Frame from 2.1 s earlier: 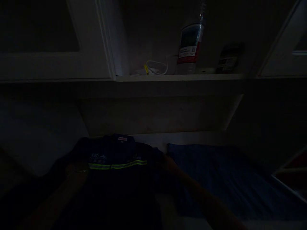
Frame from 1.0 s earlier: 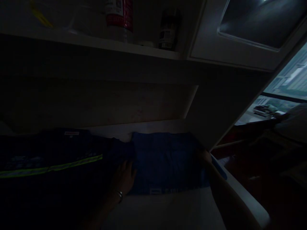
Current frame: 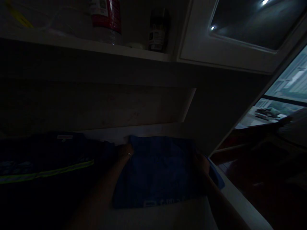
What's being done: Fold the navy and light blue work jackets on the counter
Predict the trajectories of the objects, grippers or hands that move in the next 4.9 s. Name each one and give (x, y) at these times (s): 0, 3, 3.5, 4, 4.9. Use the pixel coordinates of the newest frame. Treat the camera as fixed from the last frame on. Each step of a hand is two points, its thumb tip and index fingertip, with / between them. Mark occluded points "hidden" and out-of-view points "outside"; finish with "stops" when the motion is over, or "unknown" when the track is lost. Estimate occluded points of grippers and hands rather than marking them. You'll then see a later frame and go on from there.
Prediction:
light blue work jacket: (162, 172) hidden (3, 224) outside outside
right hand: (193, 152)/(193, 156) (19, 139)/(39, 125) (90, 161)/(94, 156) (126, 150)/(131, 146) (115, 172)/(112, 161)

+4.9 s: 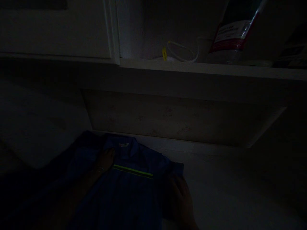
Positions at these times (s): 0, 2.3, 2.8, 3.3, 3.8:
left hand: (113, 156)/(117, 154) outside outside outside outside

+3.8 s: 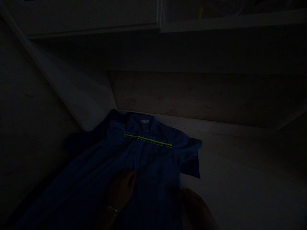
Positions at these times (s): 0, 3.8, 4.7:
light blue work jacket: (132, 174) (197, 181) (201, 184)
left hand: (134, 175)/(137, 174) (131, 134)/(130, 135) (140, 139)/(138, 138)
right hand: (182, 191)/(179, 198) (245, 153)/(239, 152) (214, 164)/(206, 159)

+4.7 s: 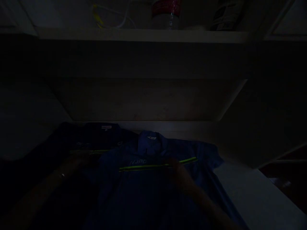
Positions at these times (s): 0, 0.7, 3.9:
light blue work jacket: (156, 188) (160, 191) (164, 204)
left hand: (93, 155)/(94, 153) (86, 165)/(87, 162) unknown
right hand: (165, 165)/(161, 162) (95, 197)/(94, 200) (215, 158)/(215, 151)

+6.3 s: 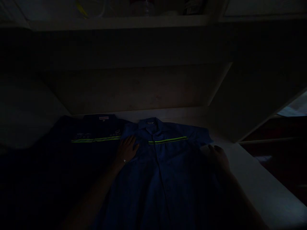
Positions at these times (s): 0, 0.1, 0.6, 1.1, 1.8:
light blue work jacket: (161, 176) (161, 176) (160, 172) (157, 170) (157, 170)
left hand: (139, 144)/(137, 137) (138, 145)/(136, 137) (138, 144)/(137, 138) (137, 143)/(137, 138) (168, 141)/(172, 139)

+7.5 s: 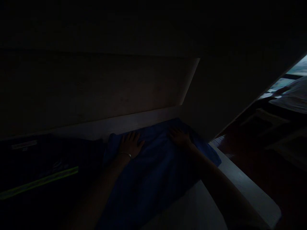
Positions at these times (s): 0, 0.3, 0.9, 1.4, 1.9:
left hand: (144, 141)/(140, 133) (146, 132)/(142, 125) (139, 135)/(137, 130) (133, 151)/(132, 143) (151, 180)/(148, 164)
right hand: (168, 134)/(168, 128) (170, 128)/(170, 123) (171, 129)/(170, 123) (170, 128)/(171, 123) (154, 172)/(151, 160)

